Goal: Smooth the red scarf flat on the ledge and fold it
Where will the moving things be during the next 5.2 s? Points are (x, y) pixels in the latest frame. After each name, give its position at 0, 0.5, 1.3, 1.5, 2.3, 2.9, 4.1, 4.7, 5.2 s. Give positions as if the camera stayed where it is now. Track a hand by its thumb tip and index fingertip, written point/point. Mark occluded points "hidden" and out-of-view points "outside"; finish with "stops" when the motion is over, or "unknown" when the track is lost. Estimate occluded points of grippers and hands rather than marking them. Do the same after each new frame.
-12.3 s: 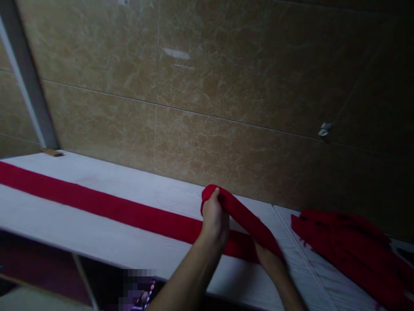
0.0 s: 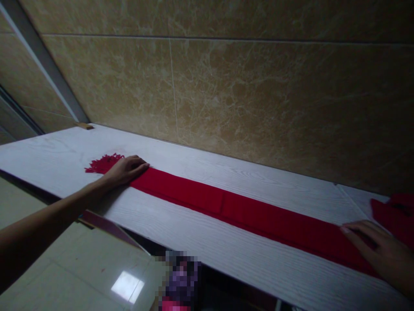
long red fringed scarf: (249, 213) (242, 210) (239, 209) (237, 208) (238, 209) (236, 207) (236, 213) stops
left hand: (152, 166)/(147, 170) (142, 163)/(143, 158) (140, 168)/(147, 163) (140, 168)/(146, 163) (175, 172)/(179, 169) (207, 180)/(195, 184) (205, 183)/(193, 189) (159, 165)/(145, 172) (141, 154)/(123, 163)
right hand: (342, 230)/(343, 234) (324, 221)/(315, 210) (318, 232)/(305, 214) (318, 232)/(306, 214) (305, 215)/(297, 208) (257, 195)/(268, 208) (256, 201)/(273, 217) stops

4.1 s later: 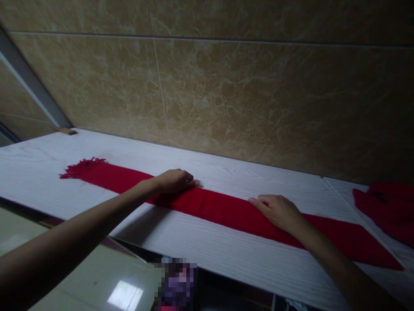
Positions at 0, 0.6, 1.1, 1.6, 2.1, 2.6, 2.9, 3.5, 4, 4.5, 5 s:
left hand: (198, 184)/(186, 191) (149, 168)/(134, 177) (130, 158)/(110, 169) (126, 157)/(105, 165) (126, 160)/(117, 168) (108, 153)/(107, 158) (122, 163)/(126, 158) (123, 169)/(129, 162) (102, 151)/(109, 148) (46, 151)/(56, 151) (128, 169)/(132, 163)

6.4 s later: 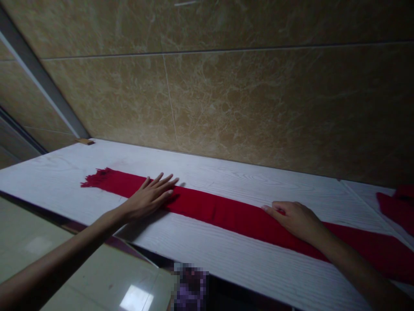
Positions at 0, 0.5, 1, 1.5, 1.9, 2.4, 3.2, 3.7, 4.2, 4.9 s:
long red fringed scarf: (239, 218) (241, 218) (238, 214) (215, 209) (217, 209) (242, 217) stops
left hand: (172, 193)/(177, 181) (210, 194)/(214, 179) (300, 239)/(286, 196) (295, 237)/(287, 204) (298, 254)/(298, 218) (316, 266)/(309, 219) (312, 269)/(312, 221) (318, 270)/(312, 224) (322, 270)/(313, 225) (322, 269)/(313, 225)
right hand: (263, 206)/(280, 221) (262, 206)/(279, 221) (272, 212)/(267, 213) (328, 201)/(353, 233) (351, 216)/(386, 236) (306, 230)/(312, 234) (328, 255)/(314, 252) (327, 250)/(321, 253) (327, 242)/(323, 248) (321, 241)/(320, 246)

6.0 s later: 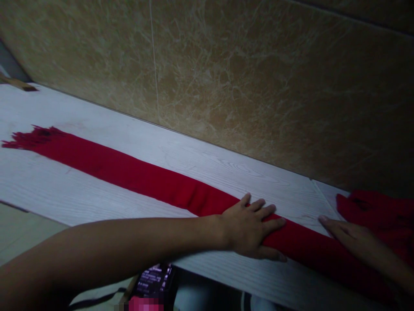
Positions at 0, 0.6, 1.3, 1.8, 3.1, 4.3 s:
left hand: (287, 262)/(286, 220) (291, 256)/(284, 219) (283, 247)/(278, 211) (282, 249)/(275, 209) (283, 251)/(273, 210) (255, 235)/(257, 198)

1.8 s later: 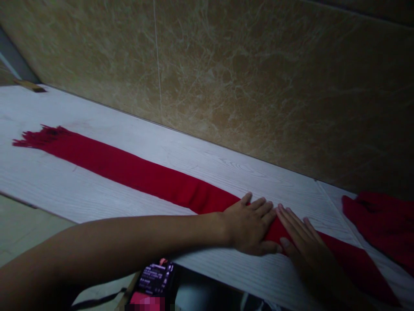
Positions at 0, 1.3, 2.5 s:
left hand: (285, 250)/(278, 210) (287, 252)/(277, 210) (258, 235)/(260, 198)
right hand: (284, 238)/(278, 212) (299, 242)/(289, 215) (267, 229)/(262, 203)

